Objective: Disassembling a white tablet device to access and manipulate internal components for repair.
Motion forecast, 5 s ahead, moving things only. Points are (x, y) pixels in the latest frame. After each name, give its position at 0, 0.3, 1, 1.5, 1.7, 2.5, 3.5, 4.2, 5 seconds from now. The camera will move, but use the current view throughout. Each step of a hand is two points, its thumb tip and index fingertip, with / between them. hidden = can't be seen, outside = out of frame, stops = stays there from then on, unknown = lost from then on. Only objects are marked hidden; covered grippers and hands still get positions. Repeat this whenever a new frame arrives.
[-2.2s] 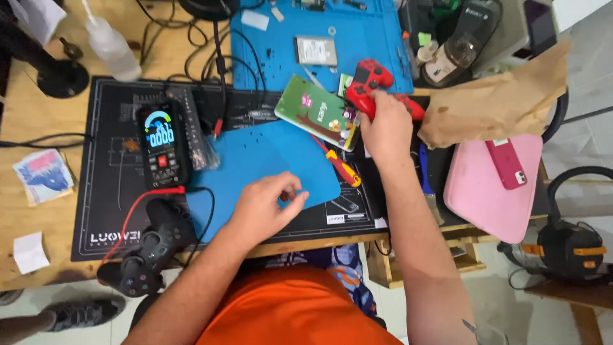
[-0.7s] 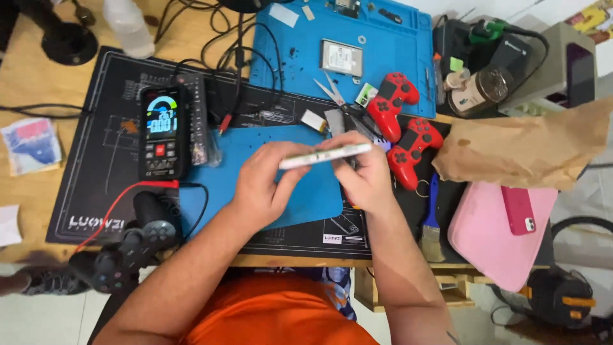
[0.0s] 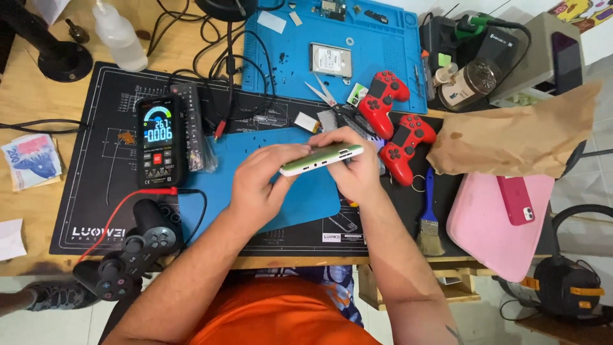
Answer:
white tablet body with screen and circuit board: (322, 161) (323, 167) (309, 146) (313, 155) (306, 146) (300, 186) (298, 159) (244, 134) (310, 183)
white tablet back cover with green picture: (320, 155) (321, 160) (310, 140) (313, 153) hidden hidden hidden (251, 134) (312, 183)
left hand: (301, 162)/(309, 147) (301, 166)/(311, 154) (291, 149)/(259, 113) (291, 154)/(272, 144) (262, 133)/(269, 139) (302, 157)/(317, 163) (285, 139)/(298, 140) (227, 122)/(269, 128) (320, 177)/(324, 151)
right hand: (326, 149)/(321, 146) (323, 150)/(321, 148) (334, 146)/(343, 134) (328, 164)/(337, 149) (321, 170)/(329, 158) (320, 171)/(321, 157) (305, 172)/(309, 157) (339, 131)/(337, 123) (332, 160)/(343, 129)

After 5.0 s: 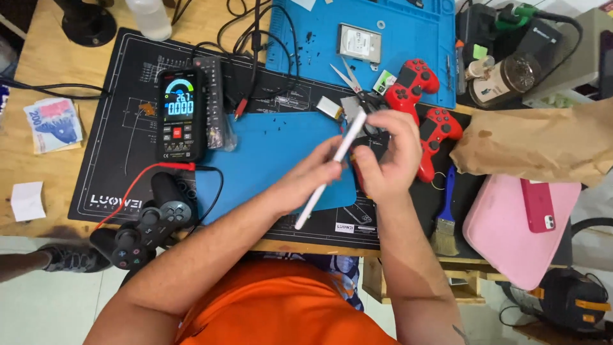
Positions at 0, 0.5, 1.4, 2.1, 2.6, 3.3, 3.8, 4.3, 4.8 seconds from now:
white tablet body with screen and circuit board: (330, 170) (341, 175) (339, 175) (339, 174) (338, 173) (336, 177) (334, 191) (320, 195) (317, 195)
white tablet back cover with green picture: (332, 170) hidden hidden (340, 175) (338, 175) (337, 178) (336, 192) (323, 197) (319, 197)
left hand: (341, 164)/(345, 138) (356, 199)/(350, 140) (359, 191)/(356, 148) (350, 178)/(353, 158) (346, 174)/(357, 166) (348, 181)/(352, 151) (340, 168)/(363, 140) (336, 167)/(365, 128) (330, 166)/(356, 133)
right hand: (359, 148)/(372, 116) (367, 159)/(389, 144) (383, 119)/(391, 141) (377, 113)/(384, 135) (367, 113)/(380, 131) (358, 143)/(378, 130) (349, 168)/(371, 148) (347, 147)/(353, 155) (328, 155)/(351, 155)

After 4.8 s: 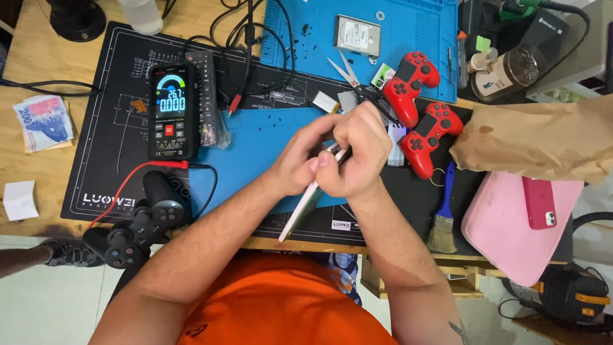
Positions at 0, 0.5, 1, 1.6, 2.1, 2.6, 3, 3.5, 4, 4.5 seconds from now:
white tablet body with screen and circuit board: (309, 195) (313, 197) (312, 195) (303, 182) (309, 180) (312, 177) (310, 175) (305, 183) (276, 152) (277, 154)
white tablet back cover with green picture: (312, 196) (314, 198) (314, 195) (311, 183) (319, 181) (322, 179) (319, 176) (327, 190) (375, 170) (396, 60)
left hand: (323, 165)/(350, 130) (330, 173)/(358, 131) (325, 166)/(343, 135) (323, 130)/(347, 118) (326, 152)/(348, 113) (328, 151)/(348, 114) (326, 147)/(341, 115) (322, 146)/(327, 119) (273, 100)/(298, 100) (263, 102)/(305, 104)
right hand: (320, 154)/(345, 153) (323, 163)/(349, 161) (324, 151)/(337, 155) (325, 122)/(340, 136) (332, 125)/(351, 133) (330, 128)/(348, 129) (321, 137)/(336, 124) (326, 156)/(347, 143) (431, 104)/(423, 124) (387, 96)/(387, 118)

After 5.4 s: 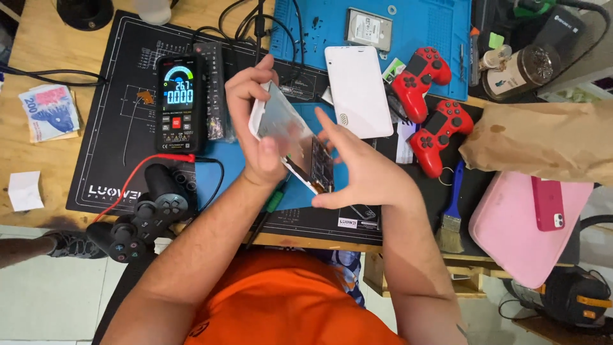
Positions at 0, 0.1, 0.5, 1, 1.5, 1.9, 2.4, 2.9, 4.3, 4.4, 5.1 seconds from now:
white tablet body with screen and circuit board: (292, 141) (297, 136) (308, 151) (293, 157) (286, 145) (285, 145) (285, 143) (283, 141) (285, 137) stops
left hand: (267, 137)/(269, 100) (272, 127)/(276, 96) (296, 148)/(284, 103) (308, 193)/(301, 143) (301, 182)/(299, 177) (299, 182)/(302, 170) (298, 181)/(304, 159) (297, 180)/(303, 156) (299, 174)/(300, 172) (300, 173)/(300, 172) (297, 176)/(301, 162)
right hand: (313, 203)/(318, 109) (321, 195)/(325, 107) (331, 195)/(333, 114) (318, 195)/(317, 124) (317, 185)/(319, 172) (311, 174)/(315, 173) (310, 168)/(310, 168) (307, 170)/(306, 167) (321, 165)/(315, 159) (323, 167)/(315, 161) (318, 186)/(307, 179)

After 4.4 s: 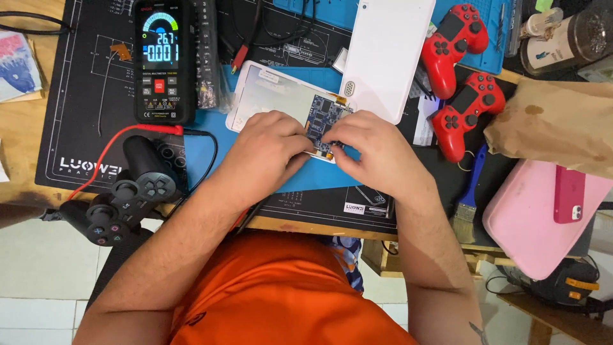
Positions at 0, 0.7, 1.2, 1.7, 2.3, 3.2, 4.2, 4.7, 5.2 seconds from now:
left hand: (305, 153)/(305, 152) (301, 155)/(307, 140) (300, 157)/(307, 145) (297, 158)/(304, 156) (296, 149)/(302, 149) (303, 161)/(308, 130) (303, 160)/(309, 128) (304, 160)/(309, 132) (303, 159)/(307, 134)
right hand: (332, 147)/(324, 140) (326, 169)/(314, 160) (336, 187)/(310, 163) (336, 177)/(324, 171) (343, 137)/(335, 130) (317, 150)/(320, 146) (350, 116)/(344, 103) (344, 117)/(343, 105) (346, 115)/(344, 98)

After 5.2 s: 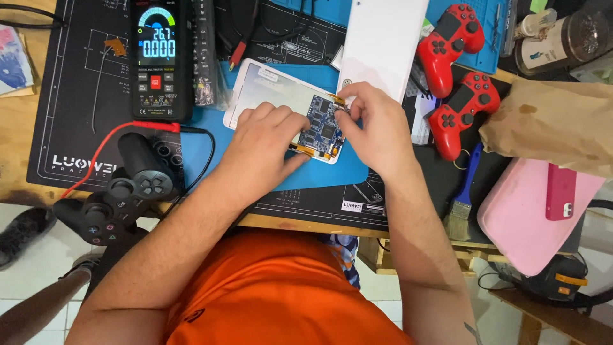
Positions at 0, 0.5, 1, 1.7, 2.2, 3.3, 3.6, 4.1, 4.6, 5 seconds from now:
left hand: (300, 157)/(305, 132) (299, 157)/(305, 133) (298, 157)/(304, 132) (298, 158)/(304, 132) (299, 158)/(304, 133) (333, 147)/(324, 148) (331, 142)/(326, 136) (327, 141)/(327, 131) stops
right hand: (344, 113)/(341, 96) (351, 112)/(337, 94) (366, 117)/(358, 109) (354, 133)/(348, 126) (344, 152)/(340, 149) (341, 150)/(343, 148) stops

